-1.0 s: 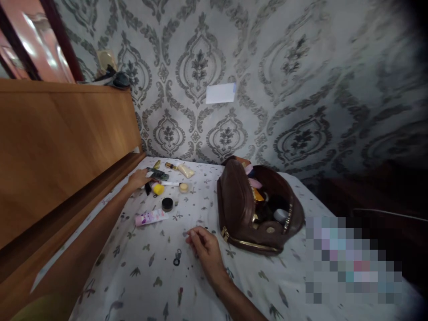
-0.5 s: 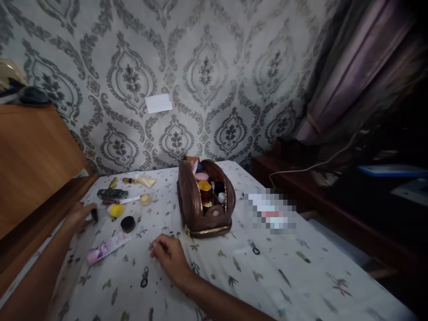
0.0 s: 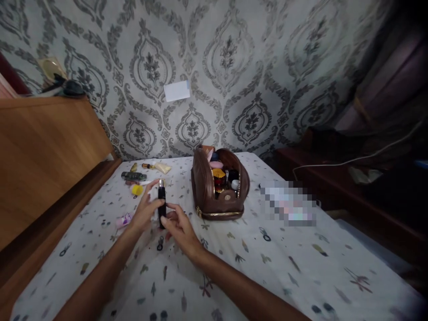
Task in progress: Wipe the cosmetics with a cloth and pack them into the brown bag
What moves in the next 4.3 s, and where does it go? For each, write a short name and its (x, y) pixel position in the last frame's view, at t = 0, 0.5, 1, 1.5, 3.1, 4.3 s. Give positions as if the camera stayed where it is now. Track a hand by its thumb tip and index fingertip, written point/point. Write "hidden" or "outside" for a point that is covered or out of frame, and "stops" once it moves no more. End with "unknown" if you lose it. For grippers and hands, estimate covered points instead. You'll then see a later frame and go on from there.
black bottle with silver top: (162, 204) (168, 220) (170, 227) (175, 215) (186, 221) (179, 208)
white cloth: hidden (156, 211) (155, 213) (173, 236) hidden hidden
left hand: (163, 200)/(158, 185) (164, 190)/(161, 202) (159, 191)/(163, 200) (183, 216)/(178, 210) unknown
right hand: (161, 219)/(163, 206) (172, 238)/(165, 221) (177, 230)/(167, 221) (175, 235)/(177, 209) (187, 220)/(189, 229) (187, 226)/(185, 204)

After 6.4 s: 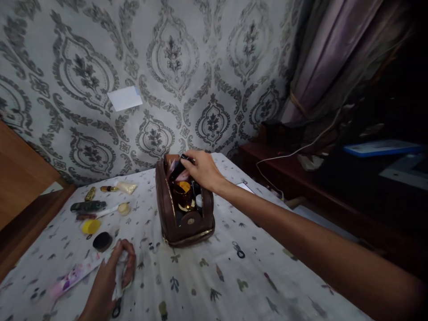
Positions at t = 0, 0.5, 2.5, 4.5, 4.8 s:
dark green bottle with green cap: (88, 206) (88, 206) (88, 206) hidden (85, 196)
white cloth: (120, 273) (122, 272) (125, 282) hidden (73, 188)
left hand: (126, 238)/(129, 255) (128, 240)/(131, 256) (134, 244)/(139, 263) unknown
right hand: (183, 161)/(182, 167) (176, 167)/(173, 164) (176, 168)/(174, 165) (116, 269)/(124, 272) (115, 266)/(123, 271)

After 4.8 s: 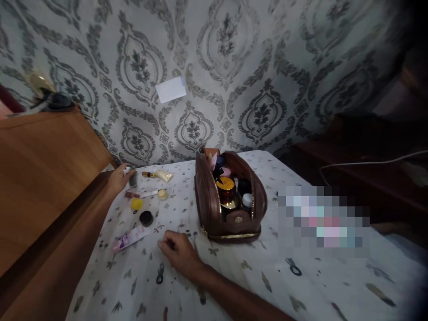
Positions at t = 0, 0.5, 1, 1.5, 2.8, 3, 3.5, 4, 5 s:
dark green bottle with green cap: (132, 178) (161, 238) (159, 258) (162, 263) (175, 248) (170, 256) (169, 259) (171, 251) (170, 256)
white cloth: (126, 170) (140, 230) (143, 254) (156, 249) (170, 242) (160, 238) (161, 240) (168, 248) (157, 235)
left hand: (136, 171)/(135, 170) (149, 223)/(160, 212) (158, 225)/(172, 238) (150, 222)/(174, 220) (169, 244)/(166, 218) (159, 234)/(156, 220) (158, 230)/(164, 221) (168, 240)/(175, 233) (158, 227)/(161, 220)
right hand: (161, 244)/(167, 251) (158, 247)/(163, 236) (166, 263)/(167, 244) (155, 271)/(161, 256) (179, 237)/(180, 230) (174, 239)/(176, 238) (168, 247)/(173, 241) (174, 241)/(175, 238) (171, 244)/(174, 240)

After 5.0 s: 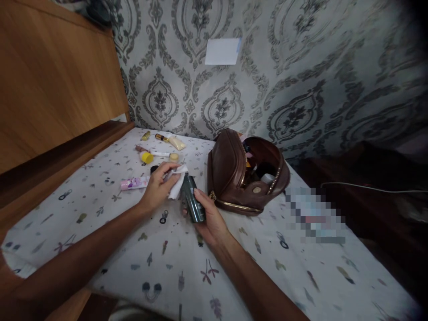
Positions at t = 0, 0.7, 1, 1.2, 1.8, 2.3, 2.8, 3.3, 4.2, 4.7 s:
white cloth: (177, 181) (205, 226) (183, 195) (172, 184) (201, 223) (172, 184) (203, 224) (175, 187) (183, 196) (178, 193)
left hand: (180, 175)/(183, 169) (199, 220)/(209, 221) (184, 190)/(191, 186) (176, 178)/(179, 172) (194, 217)/(205, 218) (175, 180)/(179, 174) (194, 219)/(205, 220) (177, 182)/(182, 177) (183, 192)/(190, 187) (180, 186)/(185, 182)
right hand: (193, 189)/(192, 190) (203, 186)/(199, 188) (198, 186)/(194, 188) (193, 188)/(189, 188) (200, 186)/(197, 191) (194, 187)/(190, 189) (200, 186)/(196, 187) (194, 188)/(190, 188) (197, 187)/(192, 189) (198, 185)/(193, 187)

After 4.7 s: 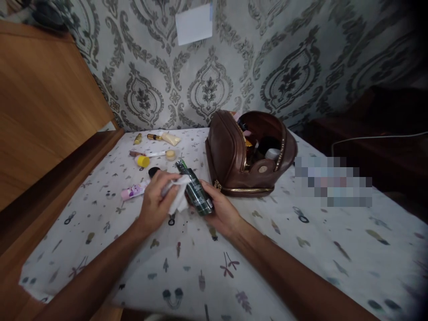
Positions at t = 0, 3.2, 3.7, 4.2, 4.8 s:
dark green bottle with green cap: (195, 188) (395, 78) (266, 113) (243, 125) (242, 124)
white cloth: (179, 193) hidden (199, 192) (202, 191) (203, 187)
right hand: (198, 180)/(194, 182) (402, 73)/(413, 64) (268, 109)/(271, 106) (246, 127)/(240, 126) (247, 127)/(243, 123)

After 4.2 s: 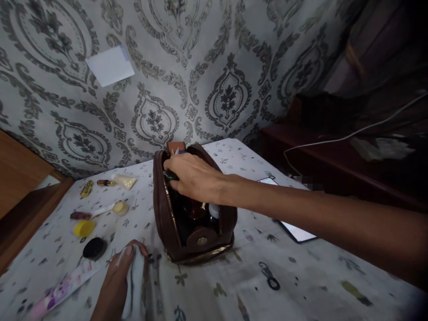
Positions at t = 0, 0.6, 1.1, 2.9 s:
right hand: (174, 180)/(168, 179) (175, 179)/(171, 174) (175, 178)/(172, 173) (87, 291)/(105, 296)

